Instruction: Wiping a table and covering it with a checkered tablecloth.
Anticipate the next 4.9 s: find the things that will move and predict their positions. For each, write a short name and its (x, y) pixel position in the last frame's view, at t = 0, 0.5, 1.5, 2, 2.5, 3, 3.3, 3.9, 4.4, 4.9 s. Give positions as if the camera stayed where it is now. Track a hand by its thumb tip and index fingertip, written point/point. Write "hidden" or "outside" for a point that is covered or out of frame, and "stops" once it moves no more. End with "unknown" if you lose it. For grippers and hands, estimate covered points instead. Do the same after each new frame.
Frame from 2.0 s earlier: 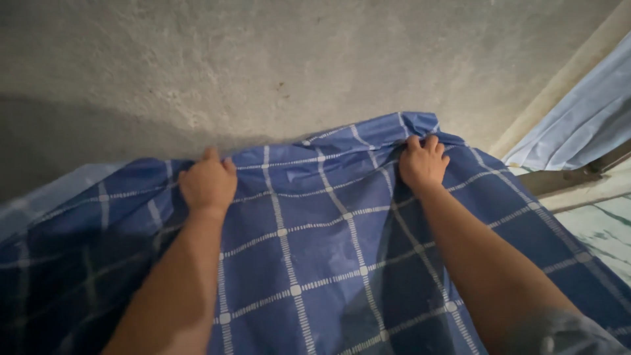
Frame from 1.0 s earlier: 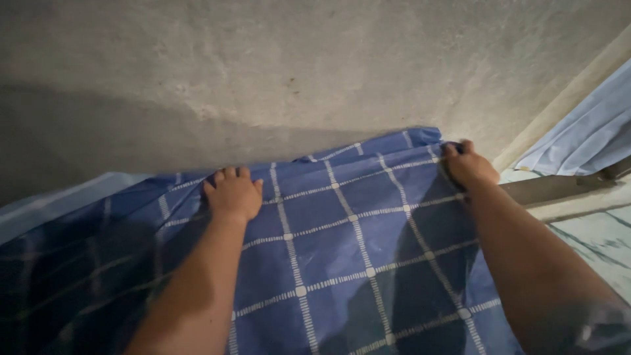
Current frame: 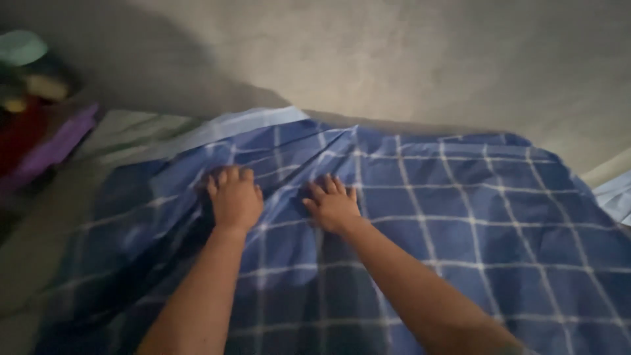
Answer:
blue checkered tablecloth: (340, 261) (354, 292) (316, 281) (330, 277) (331, 315) (352, 351) (356, 350) outside outside outside
left hand: (260, 190)/(251, 173) (142, 228)/(136, 218) (106, 213)/(79, 207) (82, 231)/(61, 220) (63, 266)/(37, 242) outside outside outside outside outside
right hand: (307, 204)/(315, 183) (228, 234)/(238, 215) (157, 152)/(167, 140) (172, 152)/(182, 146) (126, 300)/(140, 257) outside/(134, 344) outside outside outside outside

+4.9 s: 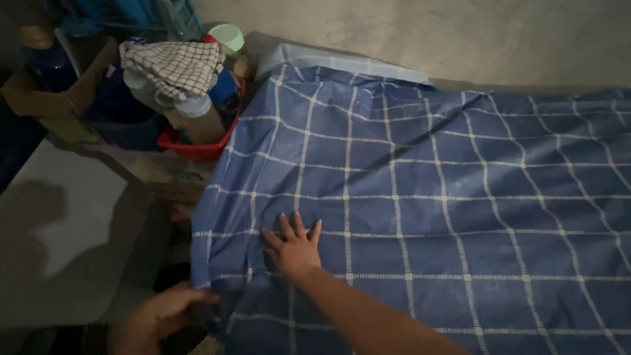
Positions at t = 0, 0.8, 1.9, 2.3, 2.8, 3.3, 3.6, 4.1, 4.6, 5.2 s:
blue checkered tablecloth: (429, 227) (421, 220) (434, 186) (436, 179) (428, 171) (420, 164) (415, 160) (413, 156) (411, 149) (405, 140)
left hand: (211, 285)/(215, 287) (263, 231)/(238, 218) (277, 168)/(242, 156) (284, 157)/(248, 148) (261, 140)/(242, 151) (269, 116)/(255, 127) (265, 116)/(252, 122) (270, 99)/(250, 105) (273, 96)/(255, 94) (278, 77)/(271, 75)
right hand: (267, 251)/(263, 231) (264, 238)/(261, 214) (333, 173)/(334, 154) (344, 158)/(342, 142) (331, 131)/(338, 117) (321, 116)/(330, 105) (334, 99)/(340, 93) (334, 94)/(338, 96) (308, 93)/(315, 90) (307, 86)/(316, 85)

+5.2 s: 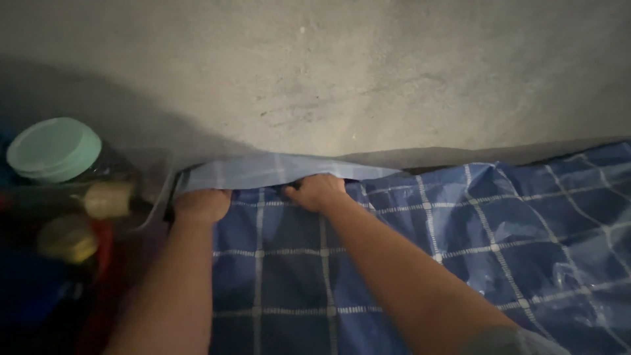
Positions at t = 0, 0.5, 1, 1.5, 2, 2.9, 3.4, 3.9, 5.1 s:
blue checkered tablecloth: (473, 286) (478, 282) (474, 279) (475, 280) (469, 277) (558, 321) (630, 346) (628, 353) outside
left hand: (230, 176)/(215, 167) (224, 186)/(211, 181) (267, 172)/(252, 157) (246, 175)/(228, 172) (243, 178)/(222, 181) (435, 214)/(421, 184) (492, 220)/(460, 181) (524, 234)/(500, 189) outside/(597, 177)
right hand: (284, 190)/(296, 176) (291, 189)/(298, 172) (286, 184)/(292, 164) (278, 187)/(286, 177) (290, 178)/(302, 176) (473, 182)/(485, 165) (508, 195)/(517, 176) (522, 185)/(519, 173) outside

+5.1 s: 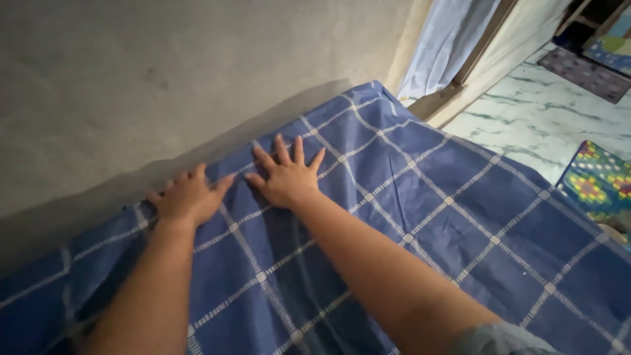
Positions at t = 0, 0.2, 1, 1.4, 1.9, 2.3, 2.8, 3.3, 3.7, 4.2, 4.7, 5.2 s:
blue checkered tablecloth: (330, 271) (307, 267) (320, 244) (307, 224) (318, 218) (330, 215) (345, 215) (346, 216) (328, 229) (301, 228) (306, 213) (319, 214)
left hand: (235, 178)/(203, 158) (269, 159)/(240, 139) (317, 129)/(295, 107) (406, 148)/(385, 116) (424, 150)/(405, 125) (508, 227)/(499, 190) (556, 243)/(542, 244) (557, 248)/(543, 228) (440, 202)/(415, 175) (401, 167)/(382, 143) (351, 129)/(329, 110) (343, 112)/(328, 95)
right hand: (249, 176)/(261, 145) (300, 140)/(312, 116) (359, 104)/(364, 109) (389, 124)/(396, 113) (434, 151)/(435, 166) (534, 230)/(541, 240) (584, 262)/(580, 276) (559, 255)/(561, 265) (470, 236)/(476, 218) (412, 200)/(427, 172) (358, 179)/(366, 153) (355, 174)/(365, 147)

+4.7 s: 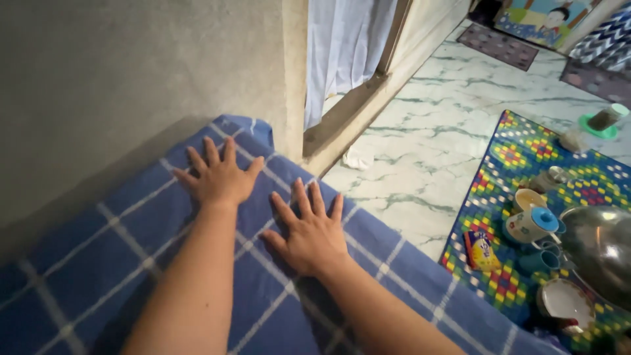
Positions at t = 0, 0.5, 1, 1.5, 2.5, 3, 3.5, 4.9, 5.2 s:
blue checkered tablecloth: (202, 291) (224, 285) (175, 336) outside outside outside outside outside outside
left hand: (259, 158)/(228, 136) (247, 136)/(226, 116) (107, 281)/(49, 269) outside outside outside unknown
right hand: (264, 235)/(275, 193) (258, 230)/(272, 186) (167, 331)/(160, 281) outside outside outside unknown

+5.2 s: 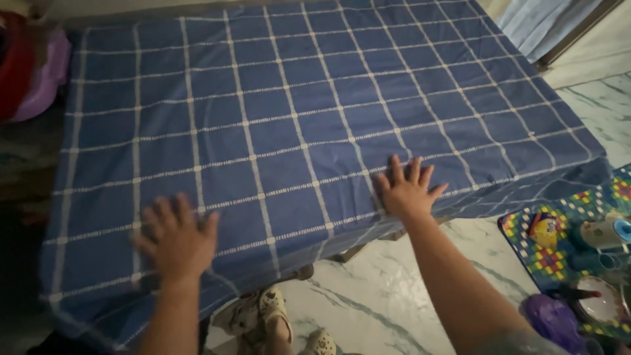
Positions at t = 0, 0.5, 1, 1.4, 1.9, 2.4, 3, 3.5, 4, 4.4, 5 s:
blue checkered tablecloth: (301, 123) (281, 118) (260, 113) (293, 97) (341, 111) (345, 115) (330, 118) (318, 105) (297, 119) (289, 125) (298, 106)
left hand: (216, 212)/(180, 193) (298, 198)/(278, 167) (334, 189)/(324, 154) (388, 163)/(380, 132) (462, 128)/(451, 103) (446, 86)/(428, 67) (405, 51)/(386, 36) (388, 30)/(369, 17) (379, 14)/(362, 12) (368, 6)/(363, 14) (250, 38)/(223, 22)
right hand: (376, 176)/(391, 155) (376, 166)/(393, 146) (404, 161)/(424, 147) (448, 139)/(471, 129) (536, 114)/(539, 125) (507, 84)/(513, 94) (473, 44)/(486, 37) (452, 22)/(459, 15) (439, 15)/(441, 7) outside (399, 3)/outside

